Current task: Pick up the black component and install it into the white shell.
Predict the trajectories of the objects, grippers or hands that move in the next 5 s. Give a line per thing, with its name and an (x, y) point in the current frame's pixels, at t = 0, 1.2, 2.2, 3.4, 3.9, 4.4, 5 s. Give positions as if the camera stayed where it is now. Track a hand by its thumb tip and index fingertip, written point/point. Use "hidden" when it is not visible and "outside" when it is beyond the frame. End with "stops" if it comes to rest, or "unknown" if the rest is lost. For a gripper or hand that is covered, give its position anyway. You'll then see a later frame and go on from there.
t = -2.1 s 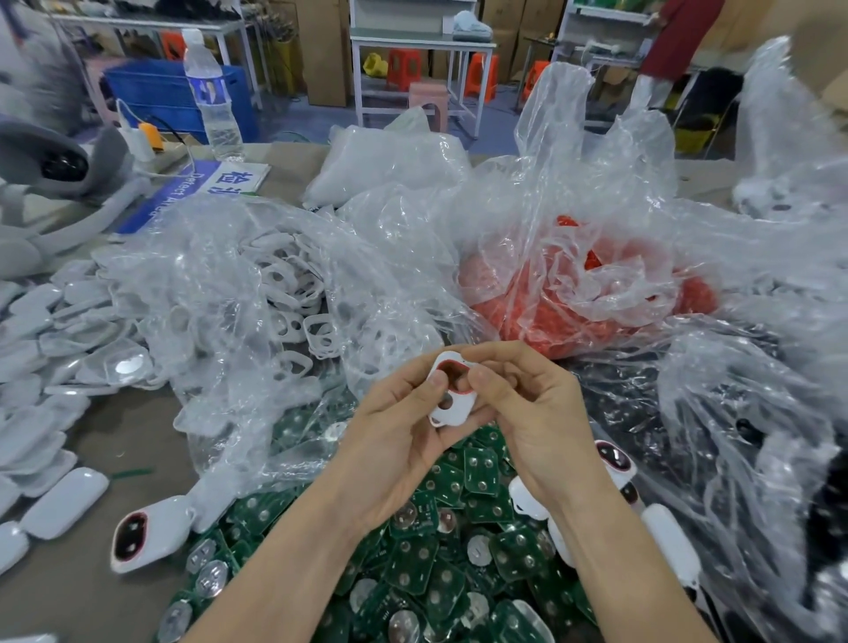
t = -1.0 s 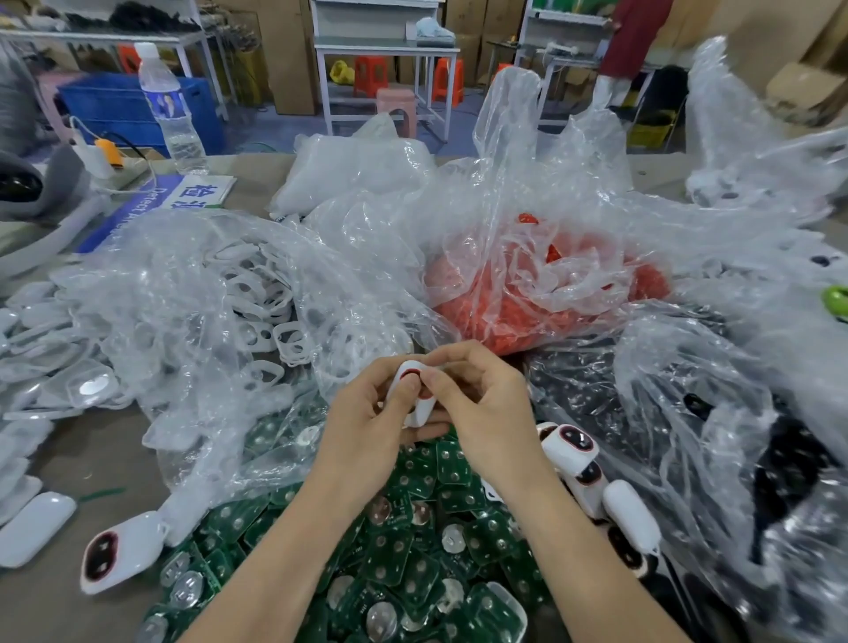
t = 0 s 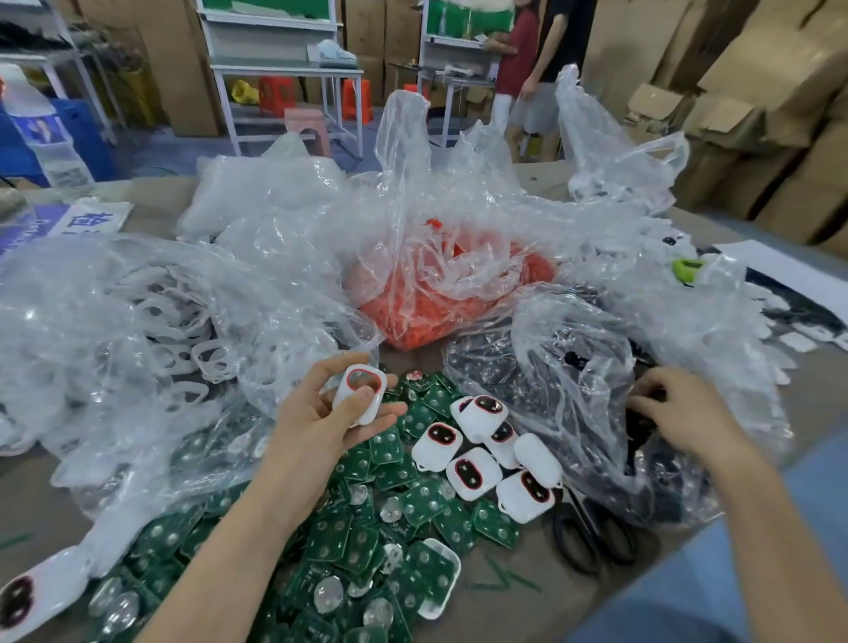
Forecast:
white plastic shell: (359, 394) (367, 394) (367, 385) (389, 393) (388, 387) (384, 396) (387, 402)
red rubber ring: (363, 381) (373, 383) (370, 374) (391, 385) (392, 380) (387, 387) (390, 394)
black oval component: hidden hidden (408, 367) (391, 385) (391, 380) (385, 387) (388, 394)
left hand: (368, 388)/(371, 362) (376, 393)/(381, 360) (382, 383)/(381, 344) (384, 392)/(391, 357) (385, 394)/(391, 363) (372, 385)/(394, 381) (381, 378)/(399, 378)
right hand: (630, 401)/(634, 399) (618, 411)/(617, 405) (417, 357)/(408, 370) (381, 390)/(384, 389) (388, 385)/(385, 384) (379, 389)/(392, 398) (394, 395)/(390, 401)

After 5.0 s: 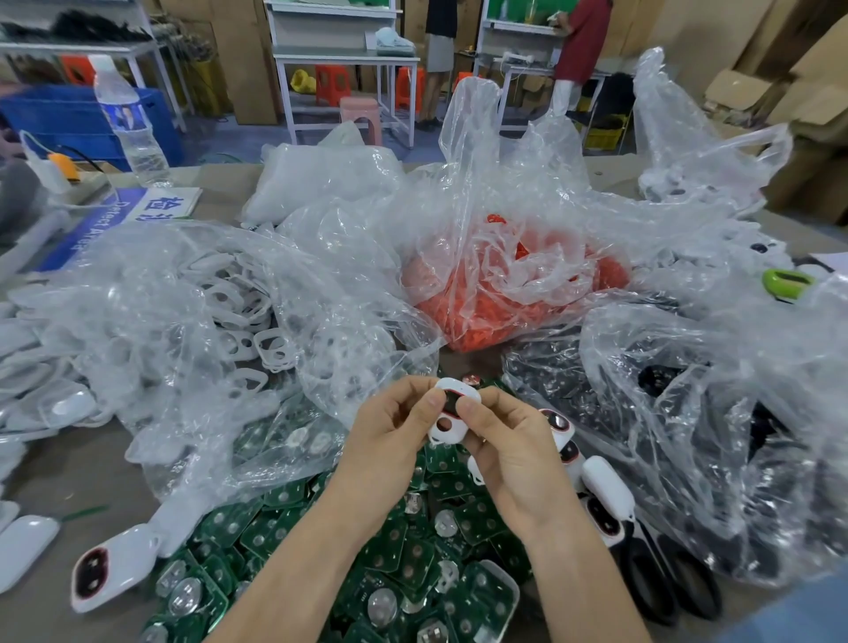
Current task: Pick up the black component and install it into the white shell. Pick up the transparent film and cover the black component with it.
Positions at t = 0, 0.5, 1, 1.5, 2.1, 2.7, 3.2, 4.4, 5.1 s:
white plastic shell: (452, 411) (448, 403) (425, 414) (403, 378) (414, 383) (425, 406) (418, 414) (403, 389) (424, 412)
red rubber ring: (454, 403) (454, 395) (432, 398) hidden hidden hidden hidden hidden hidden
black oval component: (453, 403) (454, 395) (432, 398) (398, 367) (408, 372) (419, 394) (414, 400) (393, 382) (417, 399)
small white button: hidden hidden hidden hidden hidden (460, 368) hidden (447, 350) (445, 360)
left hand: (447, 386)/(465, 387) (438, 387)/(456, 396) (433, 397)/(453, 375) (400, 380)/(414, 362) (413, 381)/(424, 364) (425, 380)/(441, 383) (419, 388)/(437, 383) (393, 372)/(408, 353) (420, 393)/(450, 353)
right hand: (461, 406)/(454, 410) (463, 396)/(451, 385) (429, 392)/(441, 376) (607, 211)/(602, 207) (589, 226)/(583, 229) (441, 379)/(471, 423) (414, 392)/(443, 436) (452, 365)/(447, 349) (450, 363)/(442, 356)

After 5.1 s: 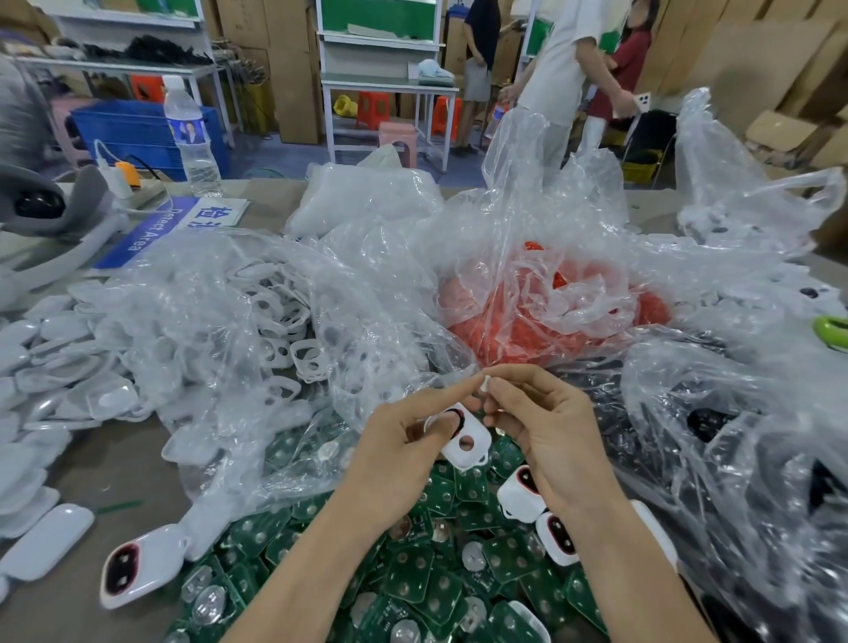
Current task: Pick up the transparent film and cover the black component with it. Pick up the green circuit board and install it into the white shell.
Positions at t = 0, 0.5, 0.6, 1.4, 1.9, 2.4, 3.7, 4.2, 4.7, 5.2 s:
white plastic shell: (460, 436) (461, 437) (463, 439) (453, 418) (463, 428) (465, 439) (451, 435) (446, 429) stops
black oval component: (453, 423) (454, 424) (458, 427) (441, 410) (451, 418) (458, 428) (438, 428) stops
small white button: (485, 384) (484, 389) (487, 385) (502, 397) hidden hidden hidden hidden hidden hidden
transparent film: hidden hidden hidden hidden hidden hidden hidden hidden (498, 368) (481, 394)
left hand: (456, 417)/(490, 378) (457, 414)/(492, 375) (460, 419)/(493, 380) (446, 401)/(457, 360) (456, 409)/(479, 393) (462, 422)/(486, 401) (456, 432)/(470, 417) (450, 430)/(463, 411) (446, 429)/(455, 403) (429, 428)/(461, 399)
right hand: (490, 389)/(482, 381) (487, 391)/(489, 385) (492, 390)/(492, 382) (497, 397)/(502, 386) (469, 420)/(486, 404) (469, 438)/(469, 402) (448, 300)/(439, 294) (485, 257)/(493, 249) (506, 376)/(506, 366) (491, 419)/(491, 408)

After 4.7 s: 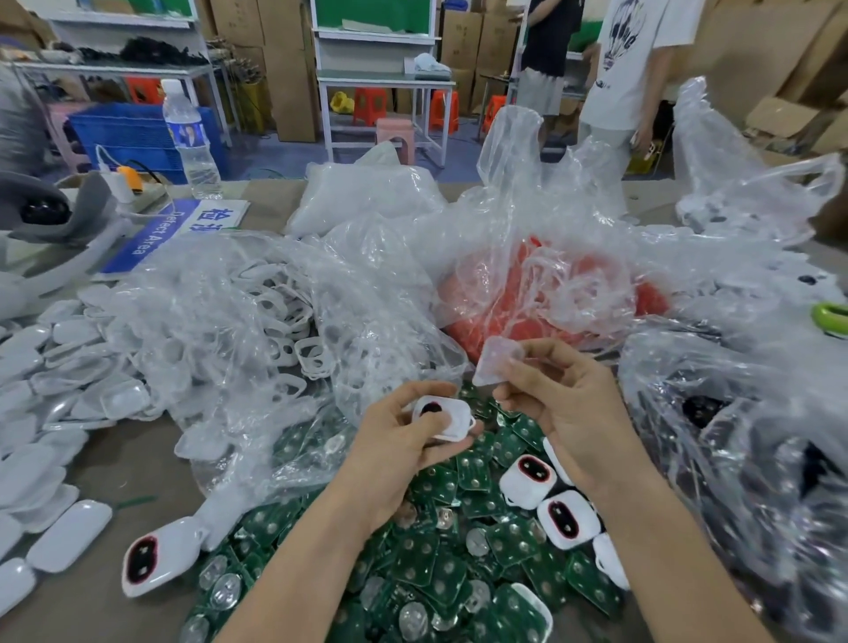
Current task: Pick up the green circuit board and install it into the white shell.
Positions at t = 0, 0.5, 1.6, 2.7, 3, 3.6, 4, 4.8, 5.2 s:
white plastic shell: (443, 418) (448, 420) (454, 413) (450, 410) (449, 408) (450, 411) (452, 408) (460, 425) (453, 414)
black oval component: (432, 414) (435, 418) (440, 414) (439, 412) (435, 413) (441, 411) (440, 407) (450, 433) (443, 420)
transparent film: (497, 361) (481, 387) (470, 405) (451, 409) (456, 406) (450, 410) (452, 407) (460, 425) (453, 414)
left hand: (448, 421)/(457, 396) (432, 421)/(462, 393) (434, 415)/(466, 385) (426, 414)/(463, 386) (424, 410)/(461, 383) (438, 415)/(466, 382) (448, 408)/(473, 382) (459, 428)/(480, 406) (442, 416)/(467, 394)
right hand: (505, 369)/(505, 359) (492, 411)/(491, 400) (483, 405)/(485, 412) (468, 402)/(468, 413) (473, 394)/(472, 408) (460, 402)/(462, 411) (461, 401)/(482, 388) (715, 265)/(708, 271) (616, 249)/(614, 256)

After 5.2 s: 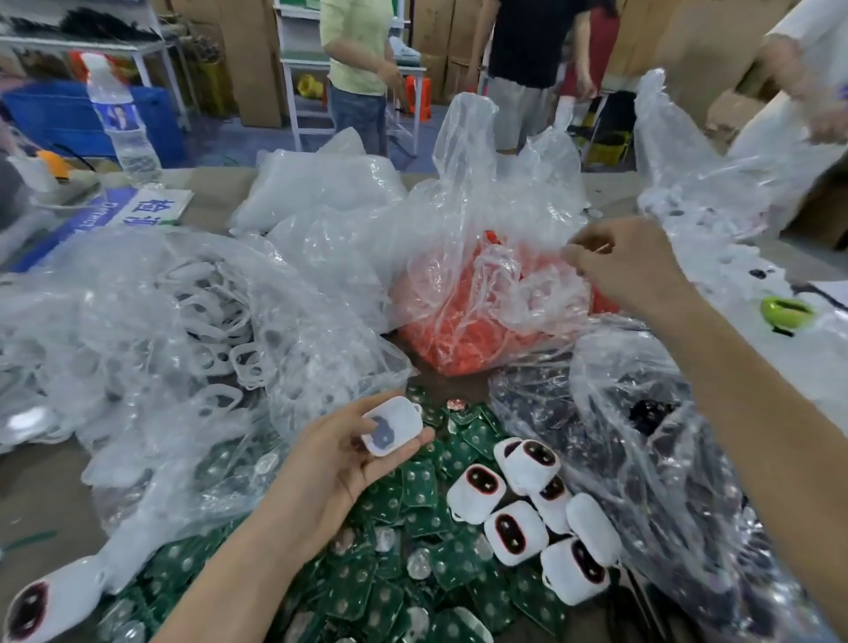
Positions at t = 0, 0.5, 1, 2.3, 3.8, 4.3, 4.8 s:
white plastic shell: (392, 426) (388, 429) (388, 426) (388, 436) (398, 441) (403, 446) (390, 429)
green circuit board: hidden hidden (442, 386) (396, 428) (399, 445) (400, 443) (392, 426)
left hand: (381, 429)/(408, 403) (381, 430)/(405, 406) (386, 439)/(407, 403) (375, 440)/(406, 410) (377, 445)/(420, 423) (385, 447)/(425, 426) (387, 430)/(413, 401)
right hand: (563, 247)/(562, 254) (479, 423)/(475, 413) (455, 378)/(448, 367) (403, 437)/(390, 401) (399, 421)/(403, 424) (394, 420)/(394, 417) (395, 427)/(393, 409)

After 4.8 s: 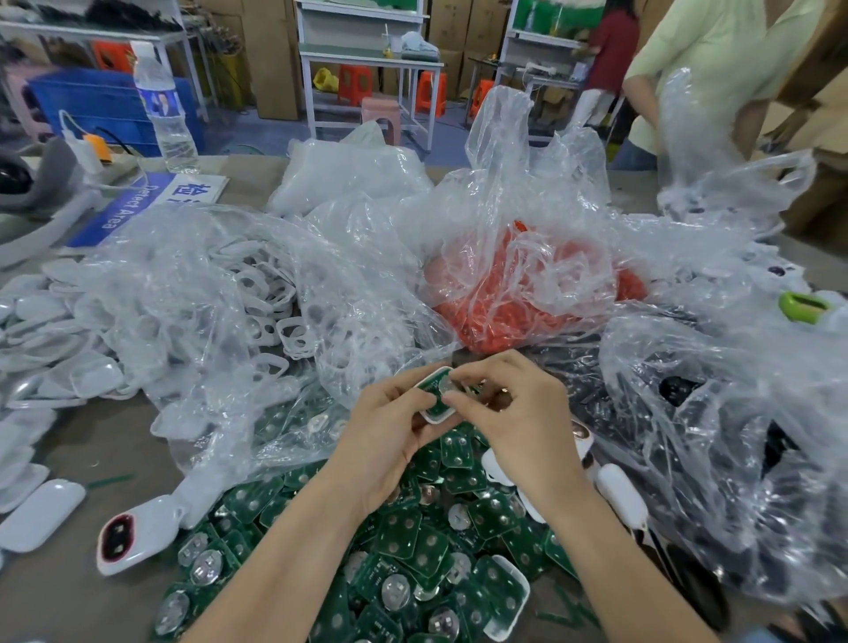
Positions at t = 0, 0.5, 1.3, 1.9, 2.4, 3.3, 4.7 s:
left hand: (434, 397)/(460, 370) (431, 390)/(465, 371) (434, 393)/(463, 371) (435, 392)/(463, 374) (442, 398)/(467, 372) (434, 405)/(439, 393) (423, 392)/(438, 371)
right hand: (443, 393)/(444, 376) (460, 389)/(464, 377) (451, 389)/(453, 376) (450, 390)/(456, 380) (449, 398)/(457, 384) (451, 400)/(452, 400) (431, 385)/(431, 387)

